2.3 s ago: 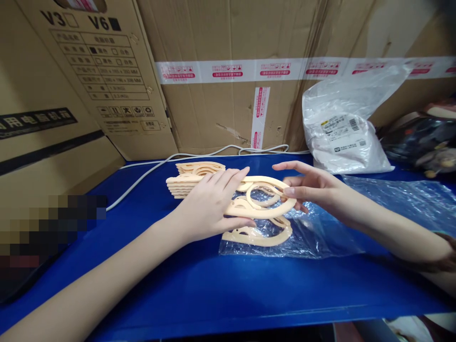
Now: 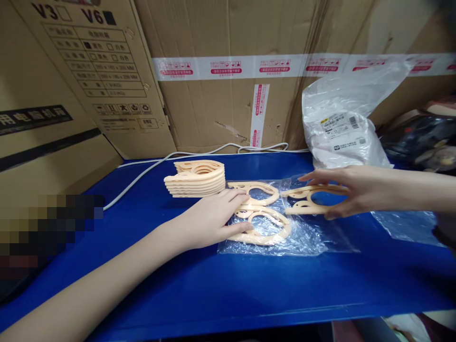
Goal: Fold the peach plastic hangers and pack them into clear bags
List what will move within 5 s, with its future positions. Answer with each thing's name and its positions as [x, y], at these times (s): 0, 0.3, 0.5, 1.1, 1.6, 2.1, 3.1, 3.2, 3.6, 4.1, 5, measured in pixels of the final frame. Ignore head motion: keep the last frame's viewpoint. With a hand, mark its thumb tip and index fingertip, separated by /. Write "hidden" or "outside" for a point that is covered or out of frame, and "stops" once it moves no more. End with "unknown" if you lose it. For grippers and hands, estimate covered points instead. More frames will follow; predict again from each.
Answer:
peach folding plastic hanger: [317, 199] [317, 192] [318, 194] [307, 200] [279, 198] [265, 198] [258, 196] [258, 196] [255, 195] stops
left hand: [253, 226]/[251, 199] [254, 227]/[252, 200] [253, 226]/[253, 201] [253, 226]/[252, 200] [252, 221]/[253, 199] [233, 199]/[227, 202] [228, 199]/[234, 199] [227, 199]/[233, 199] [225, 197]/[232, 197] [219, 198]/[225, 199] [228, 173]/[220, 187]
right hand: [323, 208]/[300, 183] [317, 202]/[300, 177] [320, 205]/[304, 178] [314, 214]/[292, 186] [286, 214]/[272, 183] [283, 211]/[271, 178] [272, 205]/[268, 179] [272, 205]/[268, 179] [269, 202]/[268, 179] [268, 202]/[266, 178] [270, 204]/[265, 175]

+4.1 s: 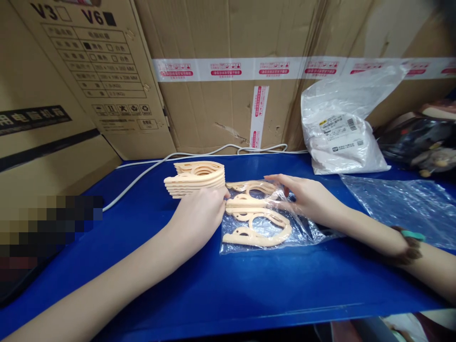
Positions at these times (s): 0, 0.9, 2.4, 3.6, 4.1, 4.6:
peach folding plastic hanger: [196, 171] [196, 171] [197, 166] [262, 188] [269, 193] [271, 202]
left hand: [220, 199]/[226, 200] [229, 174]/[221, 188] [218, 173]/[203, 158] [254, 212]/[249, 170] [252, 213]/[253, 171] [260, 220]/[259, 179]
right hand: [269, 203]/[266, 179] [271, 204]/[265, 176] [296, 186]/[276, 168] [287, 175]/[297, 175] [279, 220]/[270, 177] [276, 221]/[262, 185]

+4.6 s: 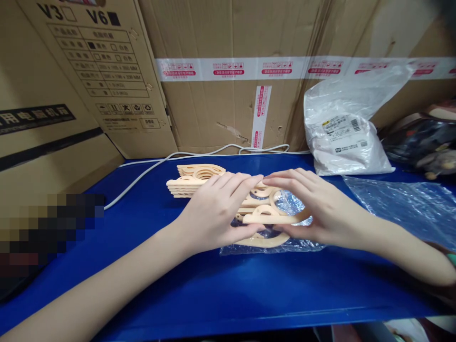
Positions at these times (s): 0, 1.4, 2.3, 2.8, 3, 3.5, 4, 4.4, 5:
peach folding plastic hanger: [272, 203] hidden [282, 227] [269, 230] [266, 229] stops
left hand: [261, 221]/[260, 180] [221, 240]/[214, 259] [221, 243]/[214, 259] [222, 245]/[212, 258] [223, 244]/[215, 259] [226, 244]/[217, 261] [236, 181]/[218, 203] [205, 153]/[201, 162] [213, 163]/[208, 162]

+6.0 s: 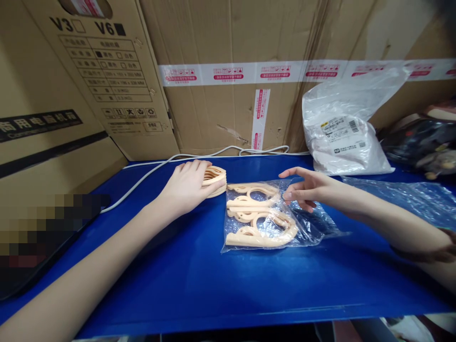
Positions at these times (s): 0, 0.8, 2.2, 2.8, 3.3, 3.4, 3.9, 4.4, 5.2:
peach folding plastic hanger: [205, 176] [206, 176] [205, 176] [205, 176] [204, 176] [204, 176] [205, 176] [191, 175] [208, 176]
left hand: [222, 181]/[210, 167] [223, 185]/[209, 168] [222, 186]/[209, 171] [221, 185]/[209, 169] [221, 181]/[208, 167] [221, 181]/[208, 167] [224, 183]/[211, 164] [245, 195]/[236, 168] [229, 185]/[219, 167]
right hand: [281, 196]/[279, 179] [280, 207]/[270, 199] [279, 217]/[265, 202] [276, 207]/[269, 195] [282, 213]/[274, 195] [282, 209]/[275, 192] [278, 193]/[277, 180] [282, 192]/[281, 177] [292, 177]/[289, 165]

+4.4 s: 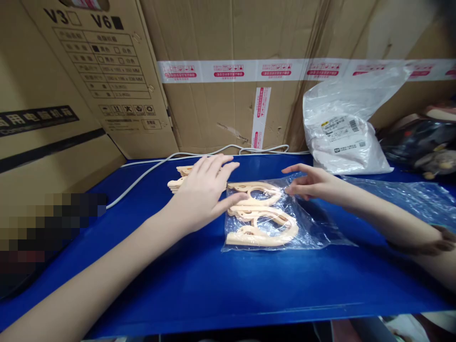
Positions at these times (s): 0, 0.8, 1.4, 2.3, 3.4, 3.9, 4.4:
peach folding plastic hanger: [191, 174] [209, 174] [255, 205] [265, 199] [326, 195] [282, 204] [267, 205]
left hand: [246, 194]/[237, 166] [229, 184]/[219, 165] [272, 240]/[265, 182] [263, 222]/[257, 177] [260, 230]/[258, 186] [261, 228]/[259, 187] [259, 226]/[262, 191]
right hand: [283, 191]/[281, 176] [293, 176]/[290, 164] [278, 201]/[267, 175] [271, 225]/[260, 180] [336, 209]/[303, 169] [308, 225]/[281, 180] [300, 221]/[276, 177]

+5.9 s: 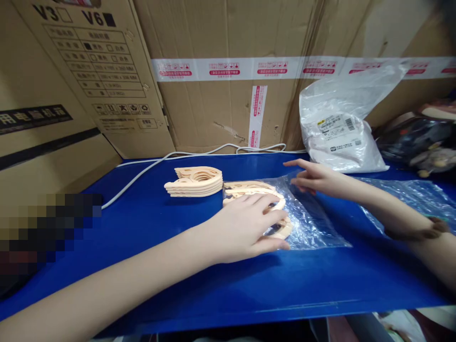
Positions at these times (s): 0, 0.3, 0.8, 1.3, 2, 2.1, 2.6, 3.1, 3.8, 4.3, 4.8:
clear plastic bag with hangers: [281, 215] [276, 217] [261, 206] [251, 202] [246, 162] [246, 161] [251, 163] stops
empty clear plastic bag: [403, 202] [403, 202] [403, 202] [403, 202] [403, 202] [403, 202] [403, 202] [377, 212] [258, 224] [273, 216] [264, 218]
left hand: [291, 248]/[288, 222] [293, 239]/[295, 226] [296, 261]/[300, 226] [299, 265]/[288, 257] [295, 263]/[279, 255] [295, 264]/[279, 256] [293, 262]/[277, 256] [286, 244]/[286, 236] [238, 205]/[249, 192] [246, 220]/[250, 197] [244, 223]/[248, 200]
right hand: [289, 181]/[281, 166] [287, 170]/[276, 163] [275, 215]/[257, 185] [261, 218]/[246, 192] [242, 163]/[237, 153] [242, 164]/[237, 152] [273, 135]/[267, 135] [359, 220]/[334, 191] [257, 194]/[246, 185] [294, 195]/[296, 193] [283, 193]/[297, 209]

